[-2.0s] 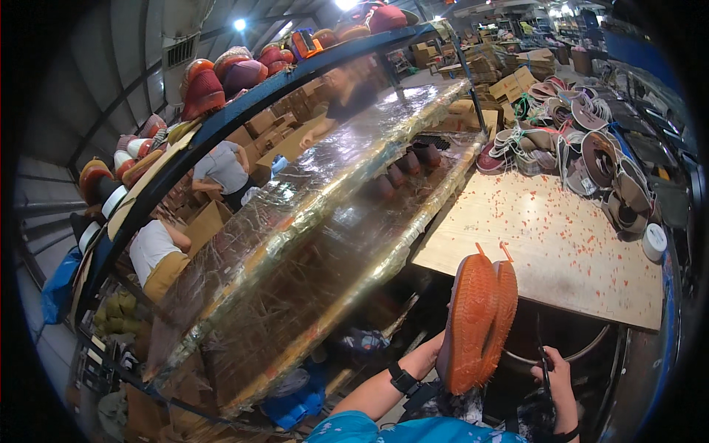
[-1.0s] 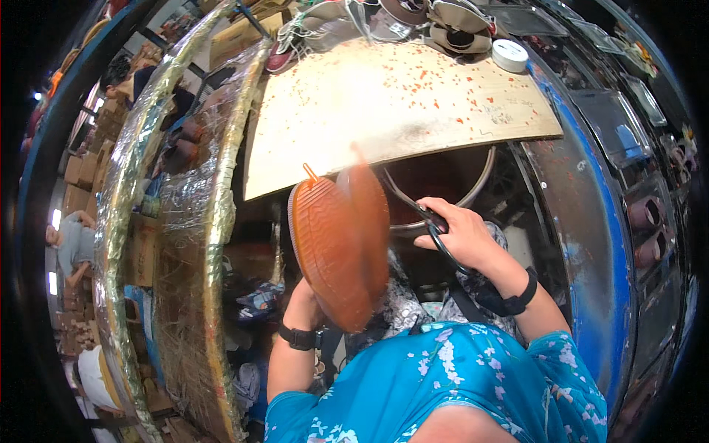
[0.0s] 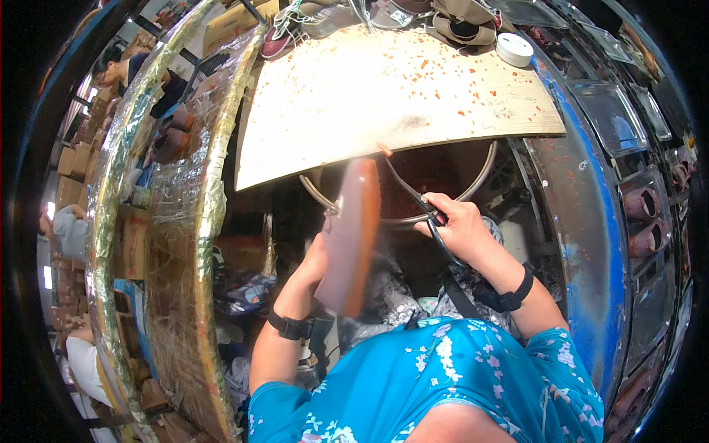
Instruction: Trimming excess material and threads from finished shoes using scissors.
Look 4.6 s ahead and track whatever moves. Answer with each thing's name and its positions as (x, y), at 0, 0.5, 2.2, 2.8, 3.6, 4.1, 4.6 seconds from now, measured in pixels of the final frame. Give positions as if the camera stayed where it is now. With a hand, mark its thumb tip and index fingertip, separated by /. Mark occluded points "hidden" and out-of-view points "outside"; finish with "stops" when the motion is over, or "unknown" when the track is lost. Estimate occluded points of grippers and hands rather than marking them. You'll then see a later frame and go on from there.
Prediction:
black-handled scissors: (429, 209) (415, 242) (457, 203) (430, 163) (434, 165) (438, 167) (432, 164)
pair of mauve shoes with orange soles: (350, 236) (309, 213) (352, 169) (337, 180) (334, 174) stops
left hand: (354, 241)/(364, 233) (297, 220)/(323, 204) (339, 197)/(330, 191) (346, 250)/(338, 229) (355, 246)/(346, 231) (361, 246)/(345, 237) (357, 245)/(340, 237)
right hand: (421, 229)/(426, 196) (422, 270)/(419, 233) (449, 218)/(458, 202) (445, 185)/(442, 151) (444, 187)/(445, 153) (447, 189)/(450, 155) (441, 184)/(444, 153)

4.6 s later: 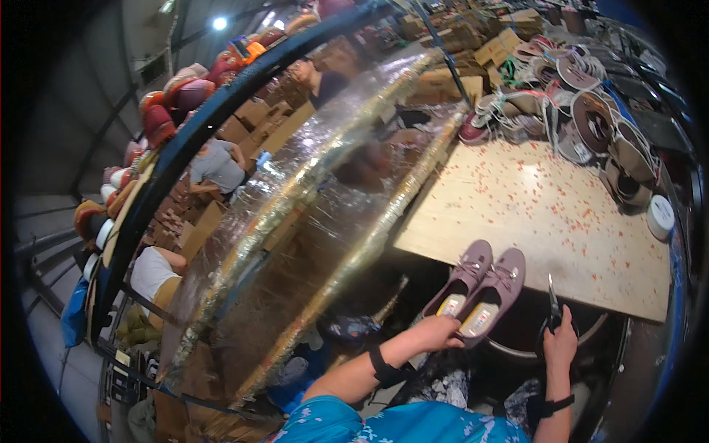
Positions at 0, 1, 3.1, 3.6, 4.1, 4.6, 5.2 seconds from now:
black-handled scissors: (554, 311) (549, 321) hidden (466, 331) (469, 344) (515, 339) (525, 338)
pair of mauve shoes with orange soles: (477, 291) hidden hidden (368, 178) stops
pair of mauve shoes with orange soles: hidden hidden hidden (497, 286) (494, 289) (496, 294) (446, 305)
left hand: (461, 346)/(453, 333) (438, 145)/(434, 128) (501, 305)/(494, 307) (489, 287)/(483, 284) (477, 295)/(466, 278) (494, 298)/(487, 298) (462, 326)/(478, 325)
right hand: (550, 332)/(568, 306) (537, 336)/(554, 314) unknown

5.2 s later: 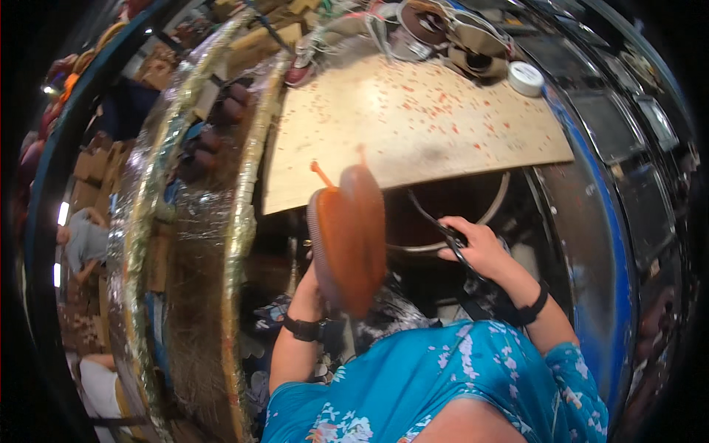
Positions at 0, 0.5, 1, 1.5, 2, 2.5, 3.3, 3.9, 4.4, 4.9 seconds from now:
black-handled scissors: (445, 230) (443, 236) (447, 248) (444, 257) (441, 261) (422, 263) (480, 253) (477, 245) (473, 241) (497, 253)
pair of mauve shoes with orange soles: (348, 240) (381, 266) (386, 260) (353, 229) (359, 236) (354, 230) (394, 209) (345, 215) (200, 189) hidden
left hand: (376, 251)/(391, 243) (380, 265)/(392, 256) (378, 262)/(385, 256) (353, 242)/(371, 241) (349, 248)/(370, 245) (363, 212)/(384, 212) (400, 241)/(386, 225) (357, 260)/(335, 260) (213, 194)/(197, 184) (407, 246)/(411, 232)
right hand: (444, 256)/(446, 221) (435, 253)/(440, 225) (436, 266)/(441, 237) (442, 286)/(441, 250) (443, 284)/(441, 252) (429, 290)/(425, 254) (475, 269)/(478, 244) (471, 264)/(479, 237) (468, 258)/(477, 232) (498, 272)/(498, 248)

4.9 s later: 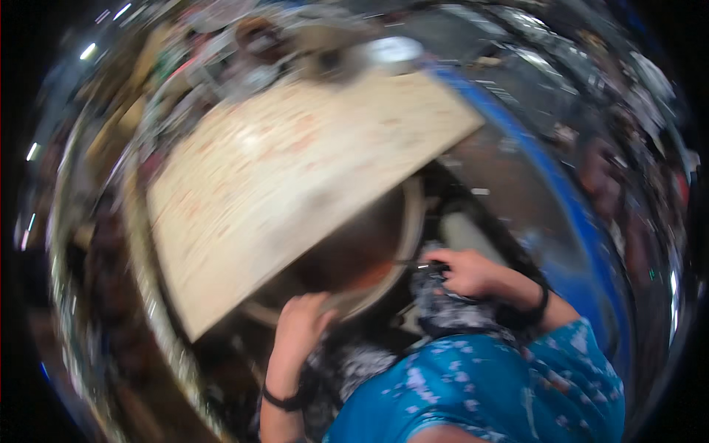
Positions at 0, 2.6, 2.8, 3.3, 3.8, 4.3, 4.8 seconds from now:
black-handled scissors: (430, 267) (358, 295) (378, 283) (354, 295) (376, 299) (393, 304) (374, 316)
pair of mauve shoes with orange soles: (604, 179) (267, 365) (282, 335) (303, 392) (311, 374) (308, 362) (278, 355)
left hand: (332, 313)/(327, 296) (315, 306)/(302, 313) (298, 300)/(292, 307) (299, 354)/(299, 331) (315, 347)/(317, 335) stops
right hand: (441, 288)/(428, 260) (371, 321)/(359, 290) (376, 304)/(370, 277) (359, 324)/(344, 282) (378, 324)/(364, 292) (391, 326)/(379, 298) (393, 339)/(373, 308)

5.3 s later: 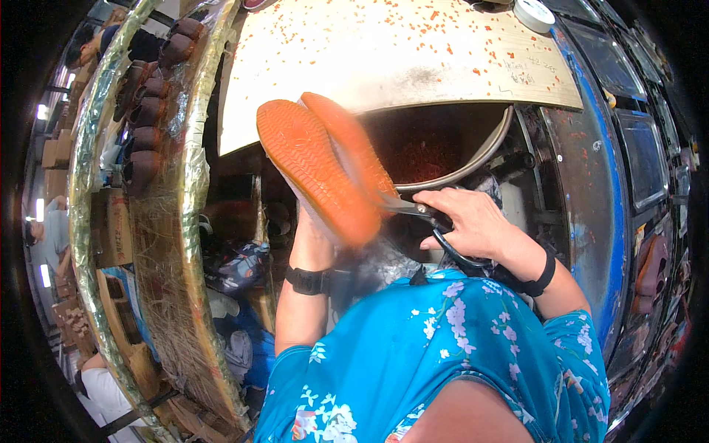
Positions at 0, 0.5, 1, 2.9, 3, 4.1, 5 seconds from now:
black-handled scissors: (423, 209) (442, 213) (463, 155) (494, 144) (501, 143) (646, 214) (347, 207)
pair of mauve shoes with orange soles: (327, 168) (339, 166) (350, 140) (140, 152) stops
pair of mauve shoes with orange soles: (649, 272) (649, 272) hidden hidden hidden (668, 211) (355, 144)
left hand: (334, 186)/(350, 179) (331, 158)/(340, 152) (360, 198)/(345, 169) (302, 387)/(307, 382) (293, 390)/(298, 384) (437, 172)/(437, 169) (351, 152)/(338, 141)
right hand: (425, 242)/(419, 199) (437, 237)/(436, 205) (462, 174)/(467, 142) (483, 164)/(493, 126) (490, 164)/(499, 127) (643, 226)/(659, 205) (375, 213)/(342, 179)

